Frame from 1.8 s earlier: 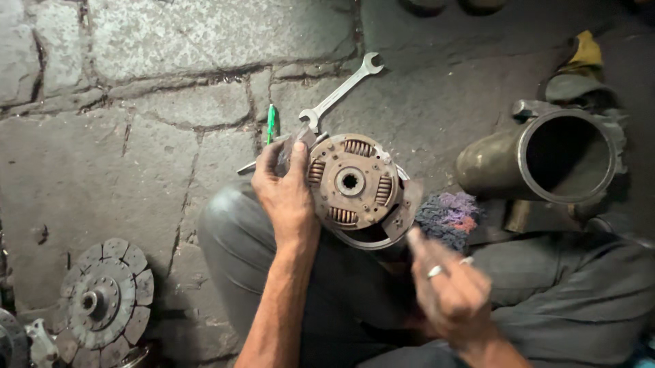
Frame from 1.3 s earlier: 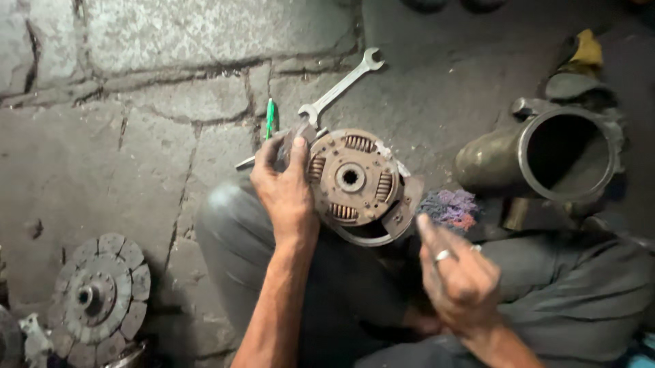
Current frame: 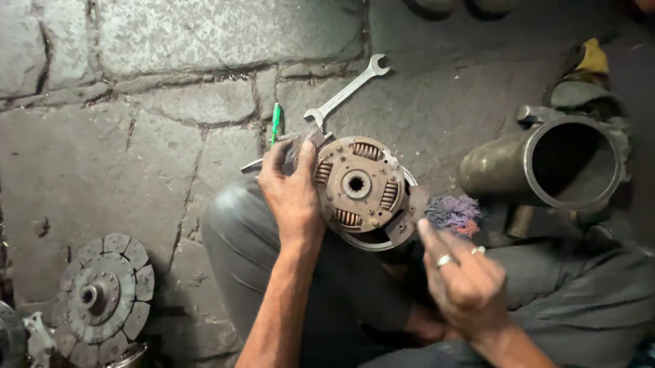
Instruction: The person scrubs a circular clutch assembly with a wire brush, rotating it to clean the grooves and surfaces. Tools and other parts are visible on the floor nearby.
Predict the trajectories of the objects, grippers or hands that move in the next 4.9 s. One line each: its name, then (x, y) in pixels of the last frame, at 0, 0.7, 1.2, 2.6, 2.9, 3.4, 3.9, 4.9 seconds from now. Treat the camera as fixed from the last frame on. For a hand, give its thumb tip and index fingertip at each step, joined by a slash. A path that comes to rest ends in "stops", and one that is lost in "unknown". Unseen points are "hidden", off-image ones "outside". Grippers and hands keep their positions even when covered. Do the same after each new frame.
rusty clutch plate with springs: (356, 184) (359, 186) (358, 182) (357, 190) (356, 187) (358, 183) (359, 181) (354, 202)
small green-handled wire brush: (435, 245) (436, 238) (427, 240) (425, 258) (435, 244) (439, 239) (422, 263) (461, 263)
left hand: (308, 142)/(297, 138) (311, 146)/(301, 143) (310, 145)/(299, 141) (312, 145)/(299, 141) (311, 145)/(296, 142) (311, 144)/(300, 140) (310, 140)/(296, 136) (289, 223)/(295, 225)
right hand: (433, 246)/(427, 219) (432, 247)/(419, 219) (427, 247)/(415, 221) (423, 255)/(411, 230) (430, 256)/(421, 227) (429, 252)/(421, 225) (418, 267)/(408, 239) (448, 255)/(446, 230)

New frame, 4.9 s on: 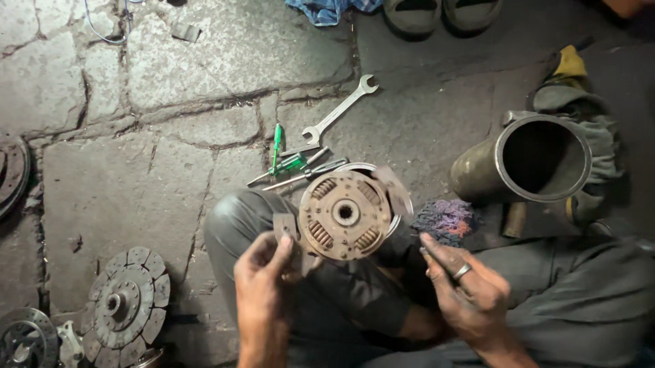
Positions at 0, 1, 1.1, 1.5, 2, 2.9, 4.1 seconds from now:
rusty clutch plate with springs: (346, 213) (350, 210) (351, 211) (356, 213) (359, 212) (356, 197) (341, 201)
small green-handled wire brush: (443, 268) (406, 261) (410, 253) (412, 252) (407, 267) (471, 270) (422, 253)
left hand: (286, 232)/(293, 234) (343, 241)/(314, 170) (361, 257)/(338, 163) (371, 256)/(350, 164) (372, 258)/(352, 165) (345, 243)/(346, 200) (325, 157)/(298, 150)
right hand: (432, 261)/(428, 237) (405, 262)/(394, 237) (405, 263)/(392, 236) (405, 263)/(393, 237) (406, 269)/(393, 245) (463, 267)/(462, 243) (420, 264)/(407, 233)

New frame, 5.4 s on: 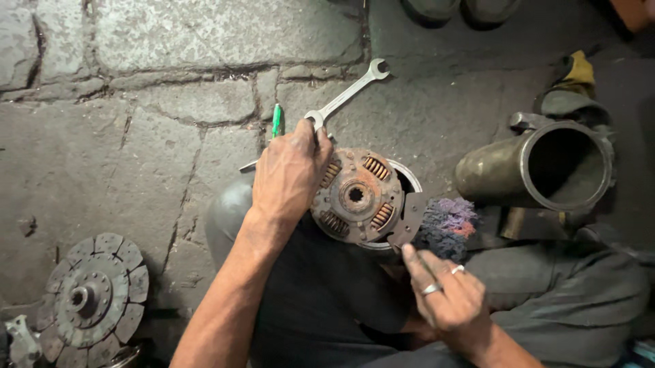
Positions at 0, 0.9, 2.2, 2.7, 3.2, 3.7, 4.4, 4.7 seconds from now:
small green-handled wire brush: (424, 266) (426, 271) (445, 239) (445, 231) (445, 237) (431, 256) (433, 250) (437, 234)
right hand: (419, 262)/(410, 241) (422, 266)/(412, 244) (435, 248)/(428, 224) (431, 251)/(425, 223) (437, 244)/(428, 223) (430, 256)/(419, 235) (427, 253)/(416, 229) (432, 250)/(420, 224)

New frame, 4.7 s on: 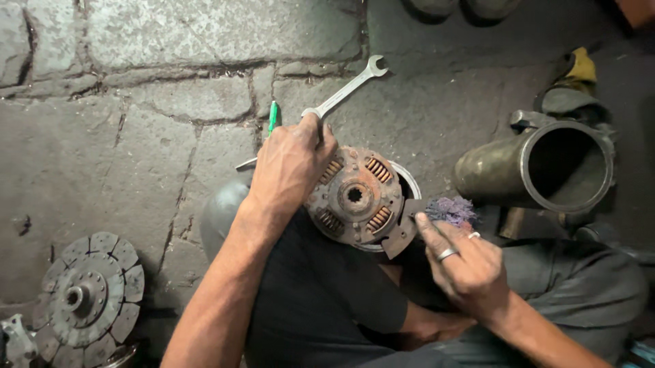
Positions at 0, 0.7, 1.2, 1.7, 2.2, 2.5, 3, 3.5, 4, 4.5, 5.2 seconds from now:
rusty clutch plate with springs: (354, 194) (357, 194) (358, 195) (357, 196) (356, 196) (355, 195) (356, 196) (358, 196) (356, 197) (363, 198) (377, 204)
small green-handled wire brush: (438, 232) (438, 237) (433, 252) (437, 249) (447, 241) (448, 239) (453, 229) (452, 226) (452, 224) (452, 238) (424, 274)
left hand: (330, 131)/(315, 134) (331, 132)/(315, 137) (332, 131)/(316, 139) (331, 131)/(315, 136) (330, 130)/(315, 139) (329, 131)/(314, 140) (330, 133)/(315, 140) (331, 135)/(317, 140) (327, 131)/(313, 137) (323, 135)/(312, 150) (303, 187)/(307, 203)
right hand: (432, 248)/(421, 222) (433, 251)/(422, 223) (429, 253)/(419, 231) (445, 263)/(417, 235) (453, 265)/(425, 229) (455, 263)/(428, 230) (459, 262)/(434, 226) (455, 252)/(430, 216) (458, 247)/(430, 210) (449, 239)/(450, 216) (415, 271)/(413, 249)

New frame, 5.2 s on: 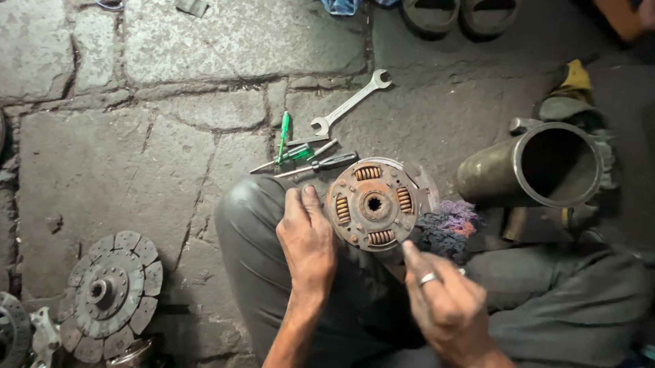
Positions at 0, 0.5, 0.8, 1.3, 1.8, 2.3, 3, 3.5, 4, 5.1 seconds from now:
small green-handled wire brush: (420, 266) (419, 262) (427, 248) (422, 257) (425, 255) (416, 259) (418, 250) (416, 249) (414, 252) (434, 239)
left hand: (307, 188)/(311, 204) (306, 190)/(309, 206) (307, 191)/(310, 205) (306, 189)/(310, 202) (308, 190)/(310, 205) (309, 190)/(311, 204) (308, 191)/(311, 205) (309, 192)/(312, 206) (310, 192)/(312, 208) (318, 179)/(314, 189)
right hand: (411, 264)/(408, 242) (415, 262)/(410, 237) (418, 255)/(414, 232) (417, 262)/(413, 238) (423, 254)/(420, 234) (414, 254)/(411, 234) (413, 249)/(412, 229) (412, 247)/(410, 225) (411, 248)/(408, 227) (429, 241)/(425, 217)

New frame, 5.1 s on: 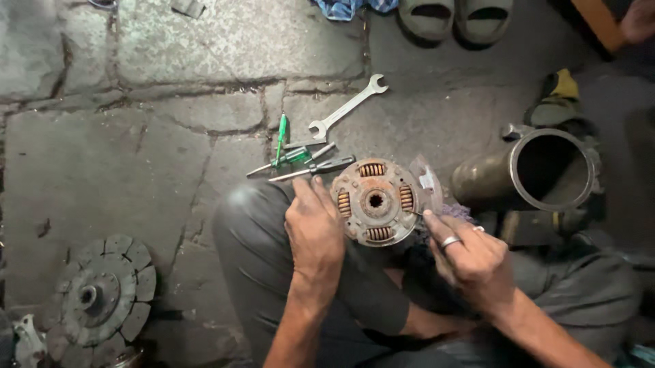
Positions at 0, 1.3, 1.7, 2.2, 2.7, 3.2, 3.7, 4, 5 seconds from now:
small green-handled wire brush: (437, 240) (438, 244) (450, 241) (448, 242) (450, 229) (452, 234) (450, 246) (442, 248) (449, 235)
left hand: (321, 179)/(317, 189) (322, 174)/(319, 182) (325, 176)/(319, 178) (328, 165)/(317, 169) (327, 158)/(318, 170) stops
right hand: (432, 242)/(429, 218) (436, 250)/(426, 223) (445, 245)/(438, 214) (450, 247)/(437, 217) (457, 253)/(433, 218) (452, 256)/(432, 217) (453, 250)/(443, 214) (448, 253)/(434, 220) (441, 238)/(436, 211)

